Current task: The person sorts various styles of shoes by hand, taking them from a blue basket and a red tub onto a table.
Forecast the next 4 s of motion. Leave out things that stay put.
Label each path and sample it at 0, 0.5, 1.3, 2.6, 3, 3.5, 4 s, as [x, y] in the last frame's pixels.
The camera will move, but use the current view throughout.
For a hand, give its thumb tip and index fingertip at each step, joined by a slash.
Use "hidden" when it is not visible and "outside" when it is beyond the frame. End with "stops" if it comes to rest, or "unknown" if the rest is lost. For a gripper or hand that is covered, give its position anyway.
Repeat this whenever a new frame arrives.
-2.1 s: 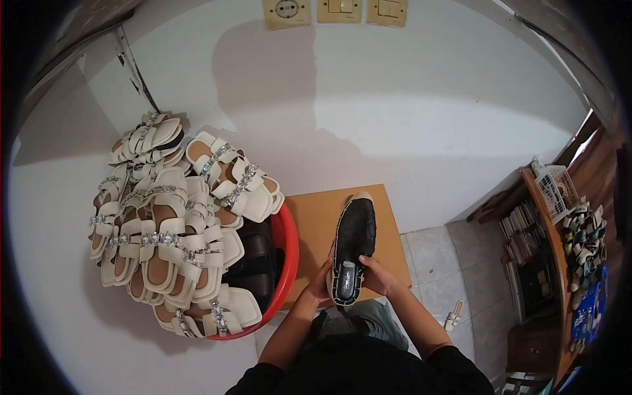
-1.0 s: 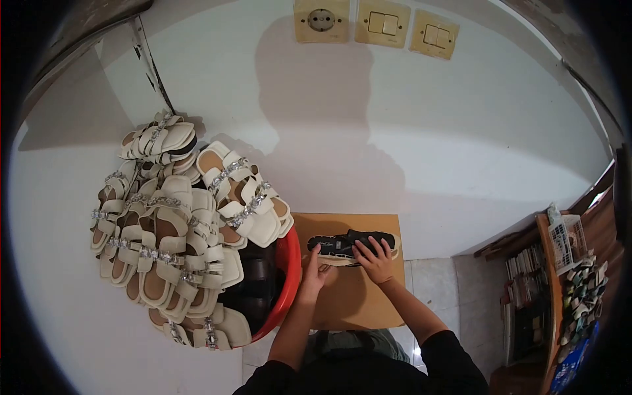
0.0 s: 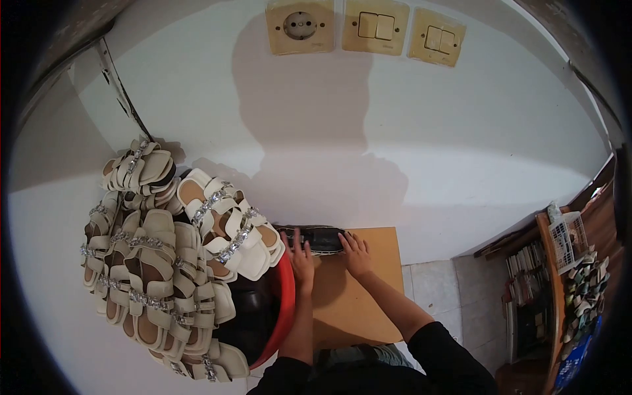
left hand: [307, 242]/[294, 231] [315, 247]/[305, 236] [338, 273]/[322, 252] [501, 390]/[511, 380] [551, 373]/[559, 365] unknown
right hand: [340, 253]/[340, 234] [339, 253]/[337, 232] [374, 291]/[385, 272] outside unknown

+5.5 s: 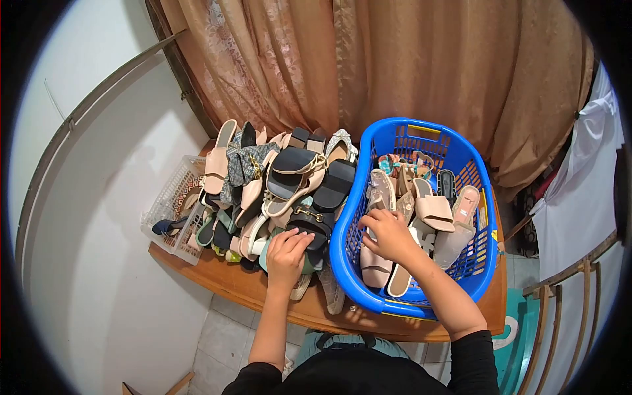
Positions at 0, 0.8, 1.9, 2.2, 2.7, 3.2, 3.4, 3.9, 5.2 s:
black sandal with rhinestone strap: [335, 184] [338, 179] [318, 150] [316, 156] [407, 188] [409, 252] [396, 266] [388, 266] [388, 266]
black sandal with gold buckle: [311, 220] [311, 220] [311, 220] [311, 220] [311, 220] [311, 220] [311, 220] [317, 223] [409, 234]
left hand: [303, 247]/[310, 235] [338, 212]/[340, 188] [307, 130]/[306, 141] [287, 139]/[291, 152] [363, 206]/[366, 195] [372, 241]/[375, 228] [351, 247]/[357, 237] [298, 246]/[289, 239] [293, 257]/[288, 244]
right hand: [366, 238]/[365, 229] [365, 241]/[363, 229] [378, 225]/[377, 216] [384, 217]/[383, 210] [442, 169]/[436, 161] [407, 242]/[404, 221] [399, 250]/[398, 234] [389, 240]/[391, 229] [419, 232]/[423, 230]

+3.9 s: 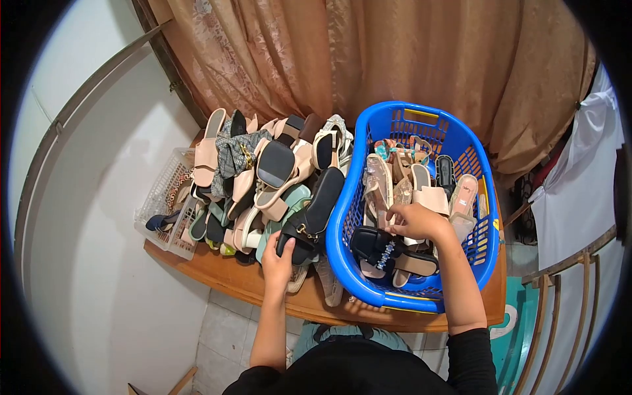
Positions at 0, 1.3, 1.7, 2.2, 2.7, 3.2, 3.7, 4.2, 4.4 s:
black sandal with gold buckle: [312, 213] [407, 222] [405, 225] [407, 224] [407, 224] [407, 224] [407, 224] [407, 224] [399, 216]
plain beige mesh mule: [462, 207] [462, 207] [462, 207] [462, 207] [457, 213] [469, 206] [460, 137] [361, 100] [378, 106]
left hand: [293, 239]/[284, 232] [288, 252]/[282, 238] [266, 224]/[260, 203] [264, 216]/[267, 205] [263, 220]/[264, 204] [298, 208]/[296, 193] [442, 201]/[428, 144] [380, 151]/[337, 120] [386, 156]/[348, 119]
right hand: [388, 231]/[390, 219] [419, 221]/[423, 219] [391, 209]/[393, 202] [313, 222]/[318, 207] [446, 217]/[451, 194] [471, 199]/[473, 190] [470, 156]/[470, 148] [407, 182]/[415, 151] [391, 219]/[394, 184]

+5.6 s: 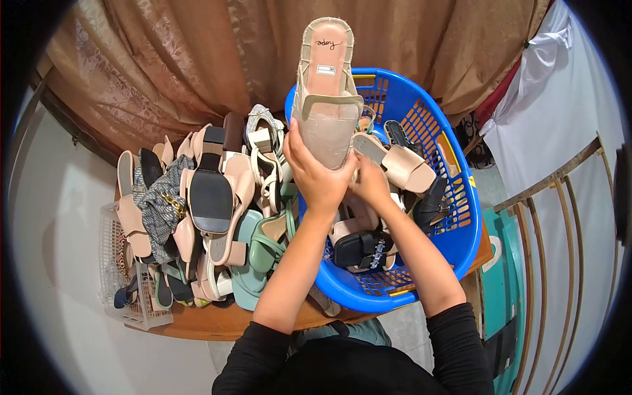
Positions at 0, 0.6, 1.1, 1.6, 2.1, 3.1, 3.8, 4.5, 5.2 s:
plain beige mesh mule: [326, 94] [324, 93] [328, 90] [334, 94] [355, 107] [387, 130] [360, 140] [367, 138] [353, 143]
floral lace espadrille mule: [354, 202] [432, 153] [367, 163] [340, 176] stops
beige block-heel slide sandal: [396, 164] [396, 164] [396, 164] [386, 153] [422, 118] hidden hidden hidden hidden
right hand: [348, 183]/[355, 158] [444, 155]/[450, 144] [396, 176]/[392, 162] [401, 187]/[400, 154] [423, 152]/[434, 134] [379, 149]/[387, 128] [365, 155]/[376, 133] [367, 158]/[378, 131] [360, 170]/[368, 138]

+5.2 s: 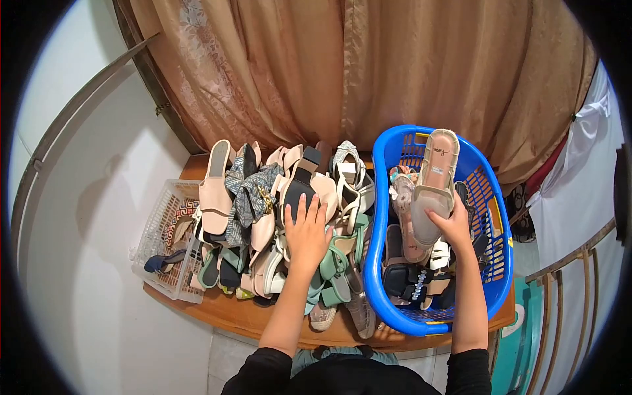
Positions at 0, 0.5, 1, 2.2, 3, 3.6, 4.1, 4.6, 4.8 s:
plain beige mesh mule: [433, 188] [430, 190] [430, 192] [437, 219] [439, 216] [437, 220] [434, 221] [438, 218] [438, 218]
left hand: [330, 228]/[323, 204] [331, 227]/[324, 205] [331, 227]/[323, 205] [254, 224]/[235, 208] [330, 337]/[331, 326] [361, 329]/[372, 323] [359, 343]/[365, 336] [329, 334]/[327, 327] [331, 333]/[331, 324]
right hand: [429, 212]/[439, 189] [425, 214]/[435, 192] [425, 215]/[435, 192] [435, 229]/[453, 213] [431, 234]/[449, 210] [430, 243]/[442, 211] [425, 243]/[434, 217] [428, 241]/[435, 221] [348, 363]/[355, 357]

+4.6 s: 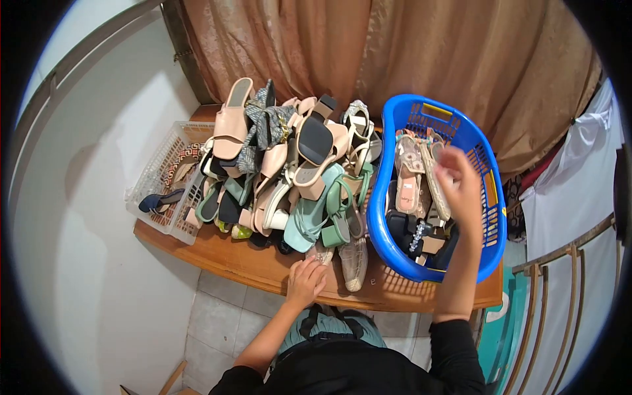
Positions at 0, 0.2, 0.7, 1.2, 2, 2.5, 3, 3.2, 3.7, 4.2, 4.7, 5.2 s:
gold-striped mesh espadrille mule: [353, 255] [353, 255] [356, 250] [376, 284] [413, 308] [431, 263] [428, 240] [430, 235] [427, 220] [357, 211] [363, 178] [367, 176]
gold-striped mesh espadrille mule: hidden hidden hidden [355, 256] [350, 248] [347, 253] [344, 262] [353, 292] [315, 224] [291, 211] [331, 208] [331, 189]
left hand: [325, 277]/[324, 268] [328, 275]/[329, 262] [342, 276]/[349, 258] [334, 266]/[346, 250] [356, 277]/[348, 262] [352, 277]/[344, 257] [335, 281]/[333, 259] [326, 265]/[328, 258] [245, 190]/[261, 188] [239, 192]/[254, 187] [325, 248]/[317, 226] [340, 263]/[330, 218]
right hand: [435, 169]/[442, 152] [351, 293]/[358, 289] [345, 280]/[365, 271] [384, 314]/[393, 303] [446, 352]/[440, 319] [452, 319]/[448, 284] [450, 300]/[448, 268] [448, 294]/[445, 263] [459, 283]/[459, 255] [426, 235]/[419, 220] [371, 238]/[379, 221] [353, 247]/[389, 215]

